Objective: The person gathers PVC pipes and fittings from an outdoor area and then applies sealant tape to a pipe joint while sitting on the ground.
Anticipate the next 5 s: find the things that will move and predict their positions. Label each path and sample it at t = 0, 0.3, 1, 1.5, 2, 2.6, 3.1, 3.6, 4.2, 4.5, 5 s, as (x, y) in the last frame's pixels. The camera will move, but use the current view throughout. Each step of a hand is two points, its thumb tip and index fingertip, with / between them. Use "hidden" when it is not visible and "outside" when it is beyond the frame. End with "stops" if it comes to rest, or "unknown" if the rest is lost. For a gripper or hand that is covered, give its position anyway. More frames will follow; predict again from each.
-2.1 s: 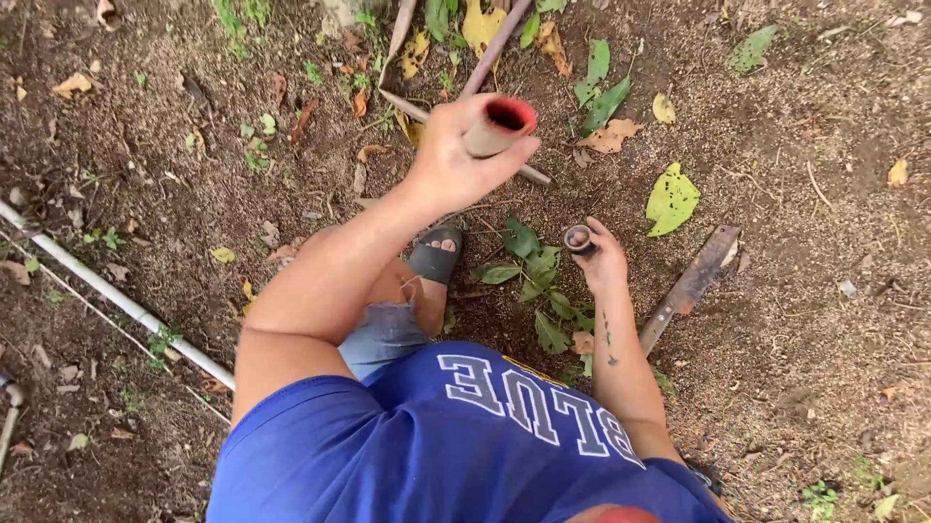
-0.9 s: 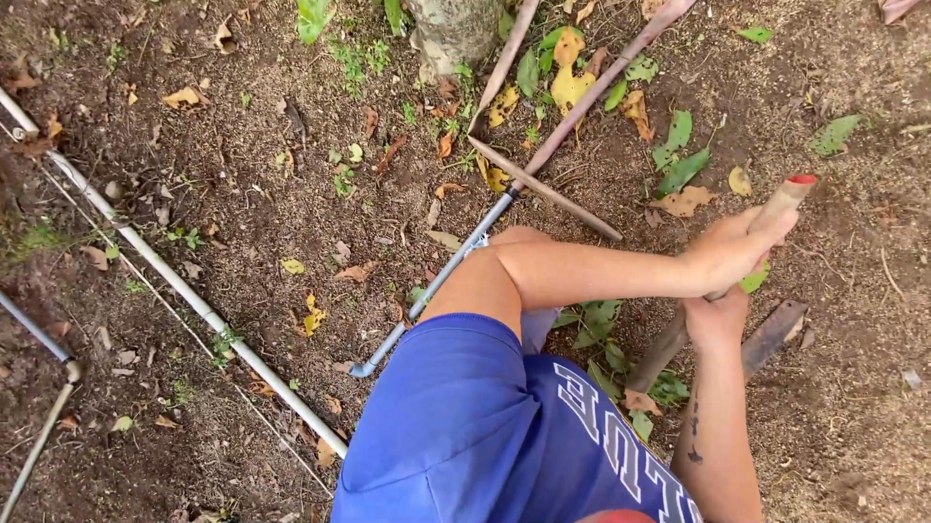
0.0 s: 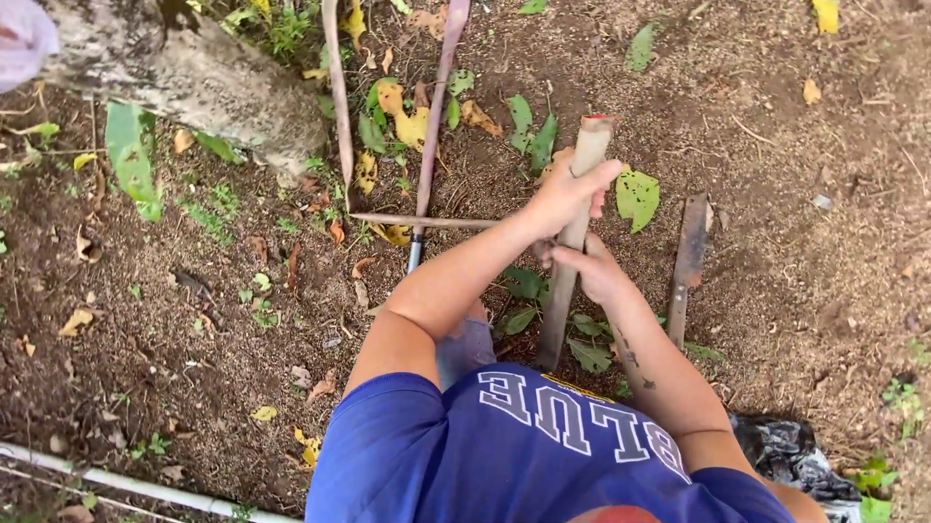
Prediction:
short beige hose piece with red lining: (573, 232) (570, 234) (573, 208) (566, 214) (561, 222) (571, 217) (561, 221) (532, 199) (544, 252) (548, 312) (521, 209)
black tape roll: (545, 254) (543, 266) (589, 225) hidden hidden hidden hidden hidden hidden hidden hidden
rusty machete: (687, 269) (687, 269) (687, 269) (687, 269) (687, 269) (687, 269) (687, 269) (687, 269) (698, 226) (691, 200) outside
left hand: (621, 164)/(606, 185) (580, 150)/(600, 193) (560, 135)/(574, 148) (574, 142)/(577, 173) (577, 155)/(569, 176) (584, 164)/(580, 184) (580, 165)/(574, 185) (550, 168)/(546, 183) (576, 238)/(561, 257) (567, 308)/(561, 324) (577, 168)/(569, 186)
right hand: (553, 245)/(543, 240) (568, 264)/(543, 250) (562, 233)/(584, 207) (546, 245)/(563, 235) (541, 252)/(552, 250) (544, 235)/(560, 229) (542, 234)/(557, 234) (687, 257)/(693, 266) (654, 323)/(679, 336) (636, 293)/(665, 306) (759, 212)/(783, 232)

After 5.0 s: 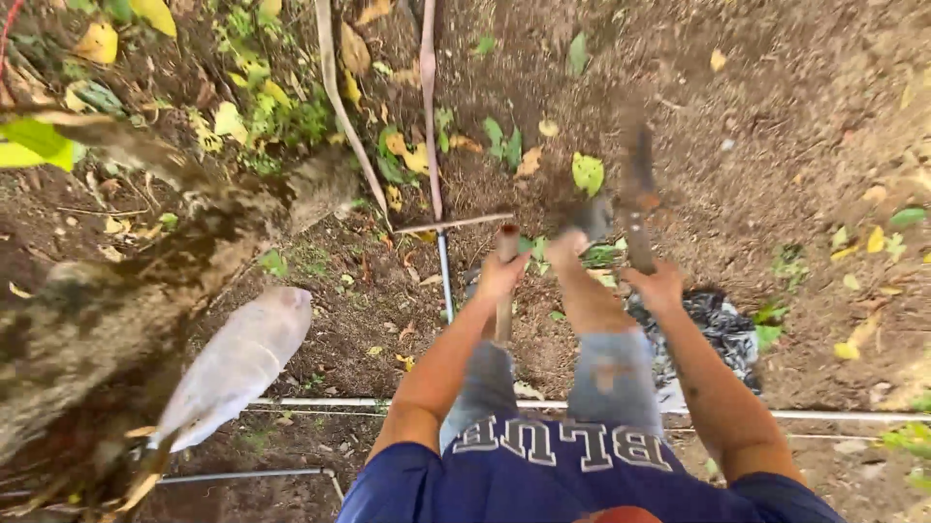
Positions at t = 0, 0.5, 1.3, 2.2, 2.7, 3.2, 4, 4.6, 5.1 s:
short beige hose piece with red lining: (505, 283) (519, 36) outside outside outside outside outside outside hidden
black tape roll: hidden (556, 1) outside outside outside outside outside outside hidden
rusty machete: (640, 196) outside outside outside outside outside outside outside hidden
left hand: (530, 255)/(528, 263) outside outside outside outside outside outside outside unknown
right hand: (620, 269)/(643, 261) (544, 5)/outside outside unknown

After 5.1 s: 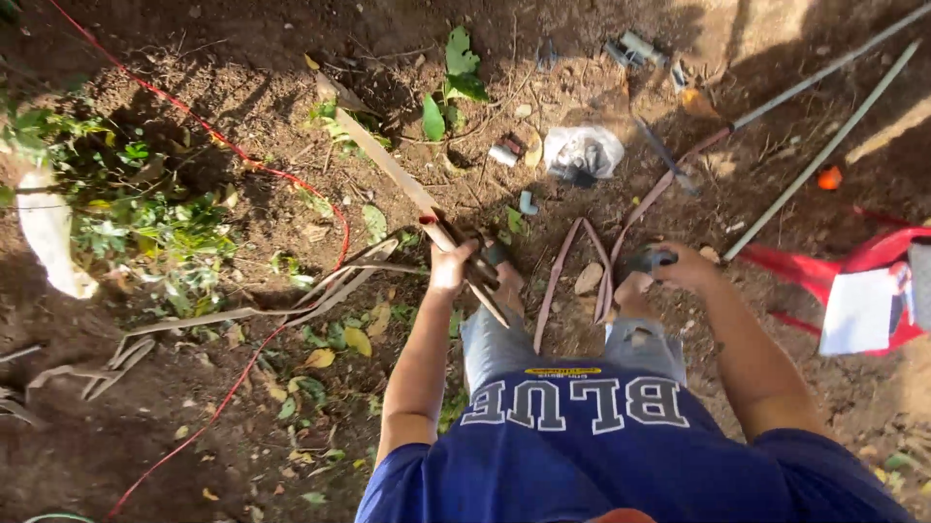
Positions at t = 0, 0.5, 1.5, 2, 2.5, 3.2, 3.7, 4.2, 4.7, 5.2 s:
short beige hose piece with red lining: (463, 269) (371, 289) (358, 253) (363, 266) (365, 262) (310, 38) outside outside outside outside
black tape roll: (482, 269) (385, 254) hidden hidden hidden hidden hidden hidden hidden hidden
rusty machete: (407, 186) (304, 183) (436, 180) (568, 230) (502, 199) outside outside outside outside outside
gray PVC elbow fitting: (659, 259) (698, 326) (591, 266) (538, 295) (572, 278) outside outside outside outside hidden
left hand: (481, 239)/(472, 239) (399, 255)/(391, 239) (394, 222)/(388, 216) (429, 243)/(422, 224) (412, 247)/(406, 214) (349, 6)/outside outside outside outside outside
right hand: (646, 272)/(656, 248) (670, 332)/(690, 318) (572, 288)/(587, 260) (538, 303)/(524, 272) (560, 282)/(554, 262) outside outside outside unknown

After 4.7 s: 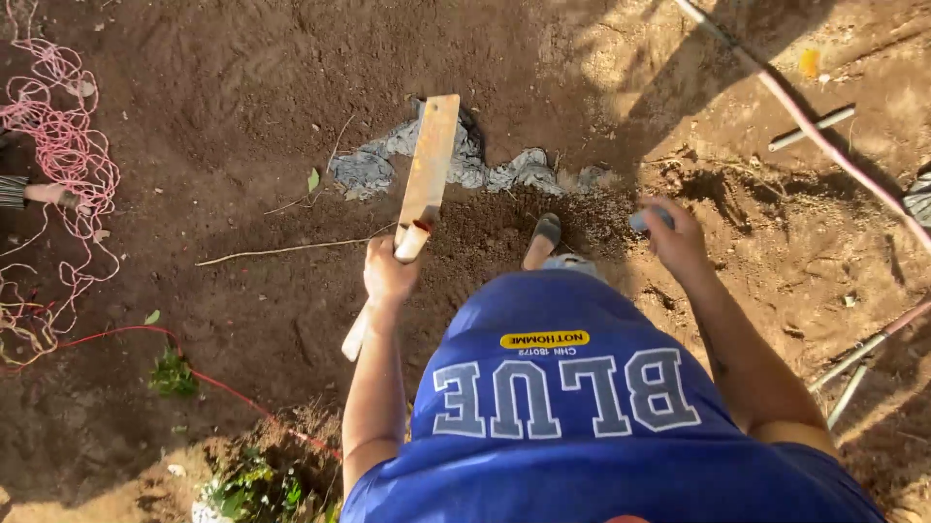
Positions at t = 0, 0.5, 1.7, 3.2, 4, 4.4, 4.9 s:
short beige hose piece with red lining: (386, 286) (396, 169) outside outside outside (555, 46) (660, 183)
rusty machete: (428, 177) (431, 63) outside outside outside (606, 98) (706, 230)
gray PVC elbow fitting: (650, 219) (685, 48) outside (606, 7) (522, 232) (425, 350) (564, 520)
long greenish pipe with pink hose attached: (689, 9) (689, 9) (689, 9) (637, 24) (536, 255) (450, 363) outside
left hand: (418, 258)/(399, 245) (420, 152)/(407, 138) outside outside outside (548, 70)/(568, 55) (647, 202)/(660, 183)
right hand: (645, 214)/(645, 203) (673, 59)/(680, 33) outside (602, 5)/outside (537, 251)/(541, 263) (424, 377)/(429, 381) outside

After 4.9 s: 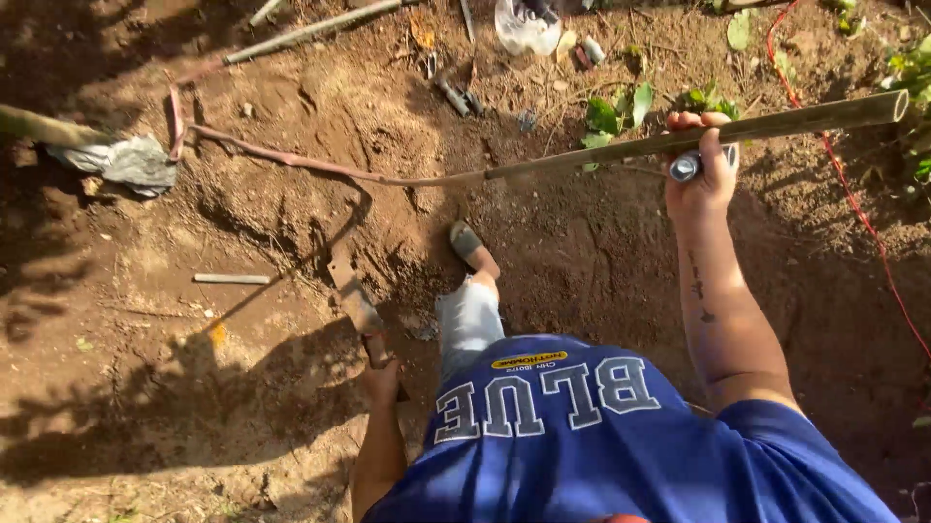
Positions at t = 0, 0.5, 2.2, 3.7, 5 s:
short beige hose piece with red lining: (384, 370) (360, 246) outside outside outside
rusty machete: (359, 302) (324, 153) outside outside outside
gray PVC elbow fitting: (691, 166) outside outside outside outside
long greenish pipe with pink hose attached: (698, 138) outside outside outside outside
left hand: (402, 362)/(381, 364) (370, 207)/(347, 214) outside outside outside
right hand: (721, 130)/(712, 117) outside outside outside outside

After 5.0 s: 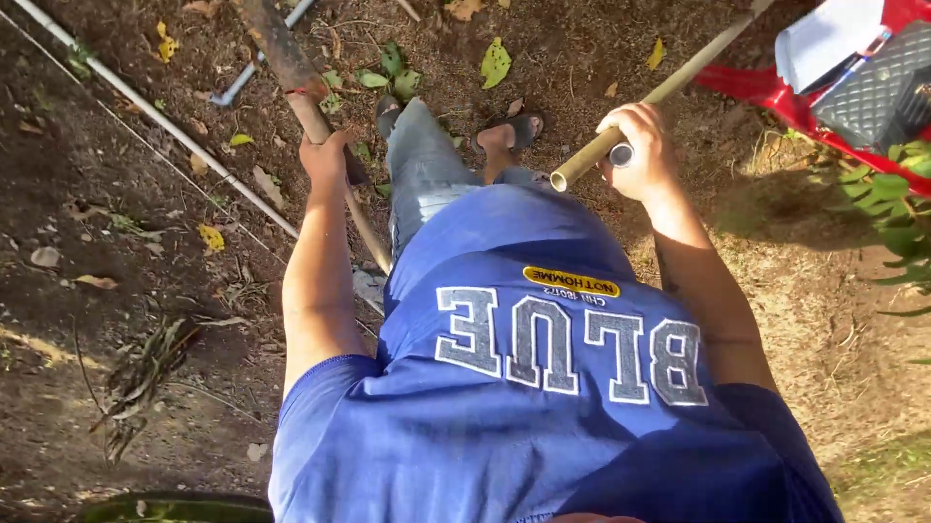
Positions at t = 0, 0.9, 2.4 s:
short beige hose piece with red lining: (339, 174) (221, 187) (141, 62)
rusty machete: (291, 73) (201, 39) outside
gray PVC elbow fitting: (621, 153) (412, 187) (378, 90)
long greenish pipe with pink hose attached: (655, 99) (466, 132) (446, 43)
left hand: (342, 137)/(327, 127) (241, 151)/(229, 138) (175, 38)/(161, 16)
right hand: (605, 149)/(601, 131) (407, 184)/(395, 168) (369, 88)/(363, 61)

